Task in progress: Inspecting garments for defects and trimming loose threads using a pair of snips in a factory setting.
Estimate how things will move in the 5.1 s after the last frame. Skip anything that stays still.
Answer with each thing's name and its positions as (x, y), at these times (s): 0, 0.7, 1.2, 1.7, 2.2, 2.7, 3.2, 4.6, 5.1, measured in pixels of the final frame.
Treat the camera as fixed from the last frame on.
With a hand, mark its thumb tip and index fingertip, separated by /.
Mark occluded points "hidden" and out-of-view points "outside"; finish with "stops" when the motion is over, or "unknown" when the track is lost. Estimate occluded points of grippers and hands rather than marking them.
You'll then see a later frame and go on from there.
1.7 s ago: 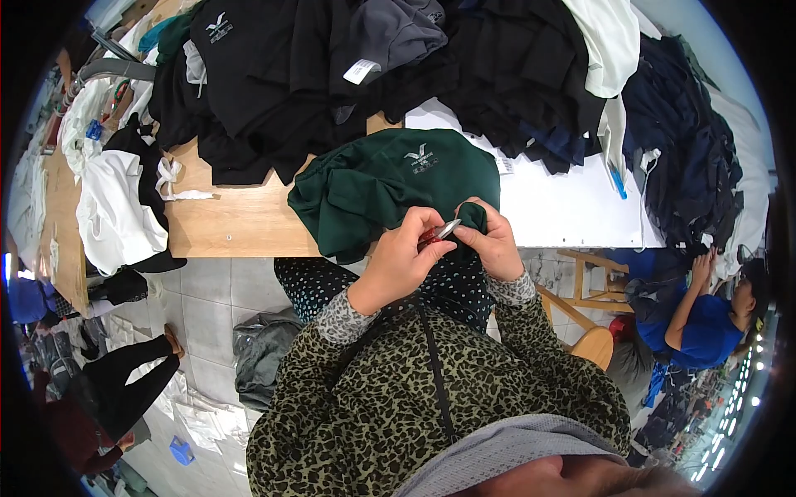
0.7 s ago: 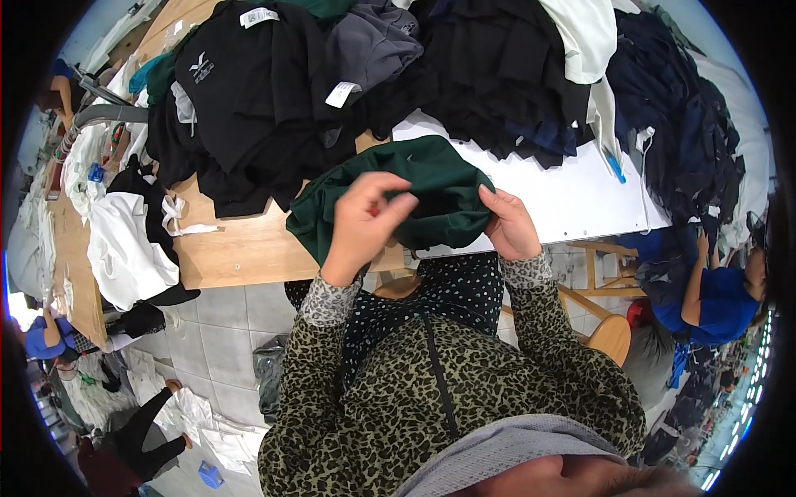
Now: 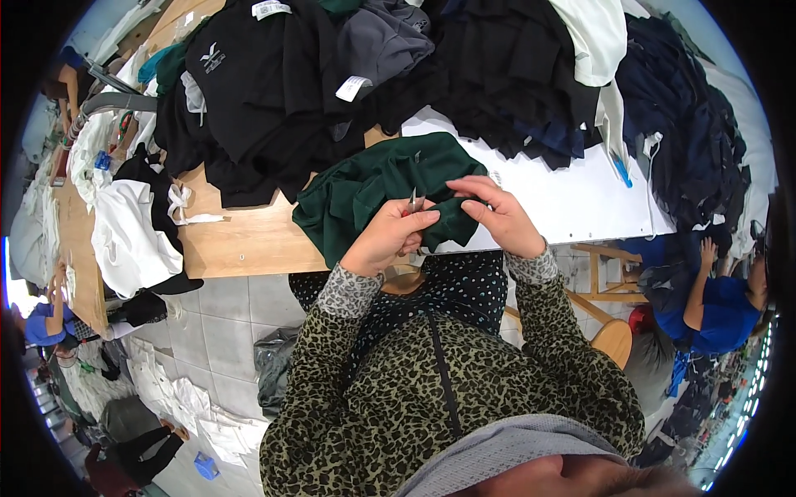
dark green shorts: (388, 189) (389, 191) (395, 196) (398, 210) (405, 214) (430, 198) (448, 201) (472, 248) (413, 243)
red-handled thread snips: (414, 206) (415, 207) (428, 270) (420, 308) (364, 236) (313, 167) (309, 196) stops
left hand: (433, 212)/(434, 213) (432, 215)/(437, 218) (433, 249)/(436, 236) (435, 316)/(432, 304) (353, 174)/(346, 166) (328, 167)/(310, 159) (377, 193)/(376, 169) (426, 290)/(419, 247) (337, 253)/(389, 230)
right hand: (468, 204)/(457, 185) (460, 235)/(455, 217) (477, 236)/(482, 235) (470, 306)/(472, 302) (460, 140)/(455, 135) (530, 122)/(512, 106) (509, 294)/(473, 282) (549, 259)/(520, 235) (478, 260)/(456, 242)

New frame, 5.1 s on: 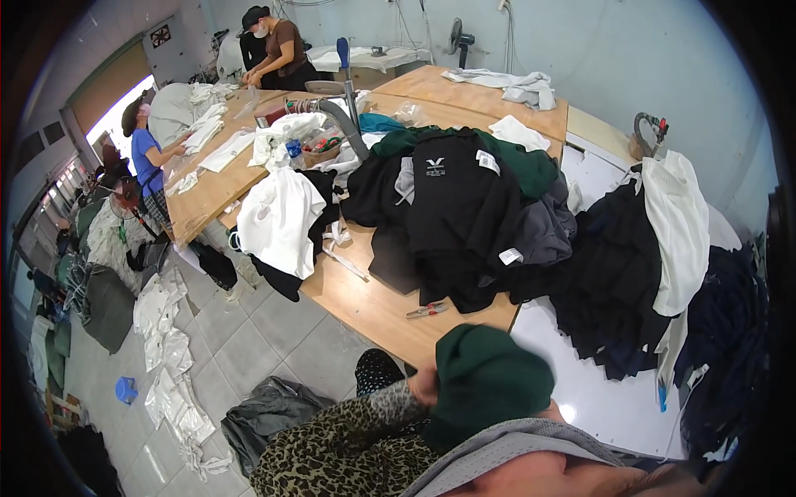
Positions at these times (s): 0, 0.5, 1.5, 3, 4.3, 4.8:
dark green shorts: (488, 379) (580, 369) (516, 401) (486, 395) (505, 390) (501, 388)
left hand: (444, 352)/(485, 357) (498, 417)/(503, 384) (479, 348)/(458, 342) (425, 308)/(430, 312) (449, 318)/(474, 317) (433, 318)/(432, 330)
right hand: (520, 418)/(511, 399) (565, 414)/(559, 403) (605, 398)/(618, 406) (558, 424)/(555, 416) (583, 414)/(588, 409) (585, 426)/(590, 415)

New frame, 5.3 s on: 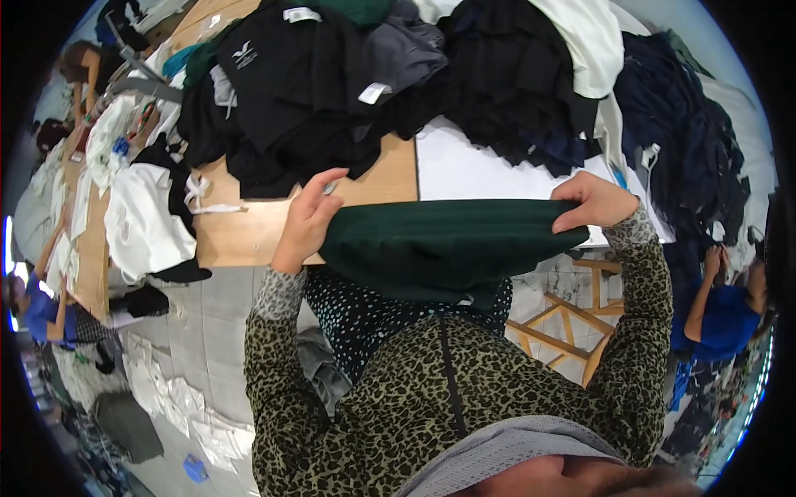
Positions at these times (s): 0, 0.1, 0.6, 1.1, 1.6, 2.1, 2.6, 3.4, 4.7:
dark green shorts: (445, 245) (446, 242) (457, 233) (462, 228) (462, 229) (455, 244) (440, 216) stops
red-handled thread snips: (331, 188) (331, 188) (331, 188) (331, 188) (331, 188) (331, 188) (331, 188) (322, 199) (454, 223)
left hand: (339, 197)/(342, 173) (350, 190)/(351, 166) (473, 182)/(460, 185) (353, 166)/(343, 176) (345, 180)/(335, 187) (377, 206)/(368, 206) (385, 143)/(383, 129) (316, 218)/(308, 205) (447, 228)/(448, 219)
right hand: (555, 231)/(557, 222) (556, 216)/(557, 210) (521, 184)/(519, 176) (575, 209)/(573, 202) (567, 186)/(562, 204) (527, 224)/(522, 222) (492, 139)/(495, 132) (478, 172)/(470, 170) (480, 236)/(481, 191)

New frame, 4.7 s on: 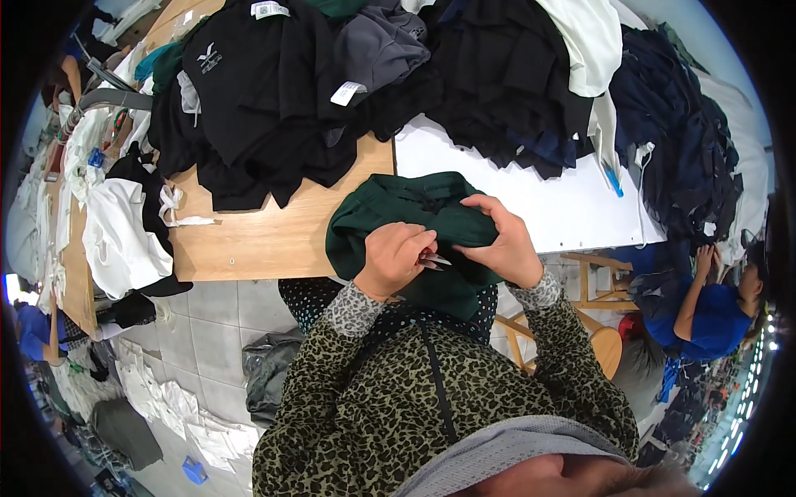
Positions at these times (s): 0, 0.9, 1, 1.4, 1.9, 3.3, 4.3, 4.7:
dark green shorts: (420, 226) (422, 227) (424, 228) (424, 242) (424, 243) (423, 252) (431, 246) (435, 252)
red-handled thread snips: (432, 260) (416, 249) (418, 248) (439, 233) (428, 232) (432, 218) (386, 234) (357, 222)
left hand: (429, 238)/(429, 232) (435, 247)/(432, 239) (436, 250)/(434, 240) (445, 234)/(437, 234) (436, 246)/(427, 223) (449, 234)/(457, 234) (420, 255)/(421, 228) (391, 236)/(388, 221)
right hand: (464, 247)/(465, 200) (451, 245)/(456, 245) (452, 247)/(458, 245) (449, 256)/(460, 246) (451, 251)/(456, 244) (475, 263)/(467, 209) (466, 267)/(463, 234) (485, 267)/(475, 232)

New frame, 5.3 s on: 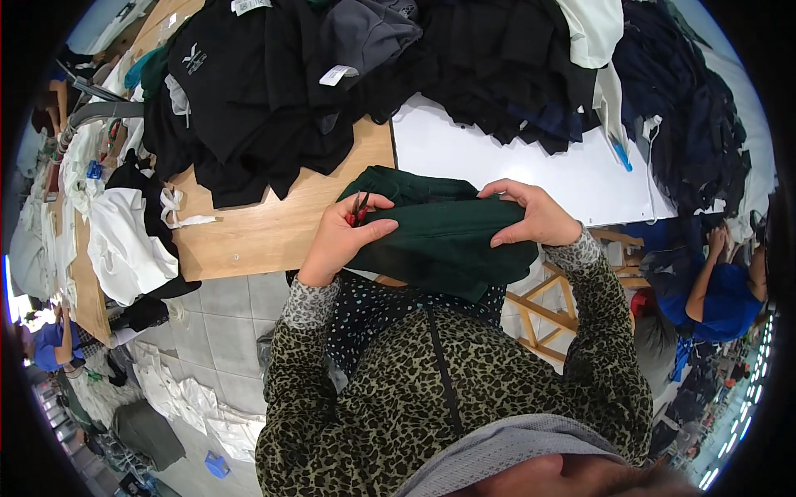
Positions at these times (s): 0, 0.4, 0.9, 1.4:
red-handled thread snips: (357, 211) (361, 218) (365, 223) (391, 255)
left hand: (393, 224)/(389, 208) (398, 231)/(393, 213) (402, 235)/(396, 216) (389, 239)/(392, 228)
right hand: (494, 246)/(480, 197) (492, 238)/(483, 201) (490, 232)/(486, 204) (508, 230)/(499, 222)

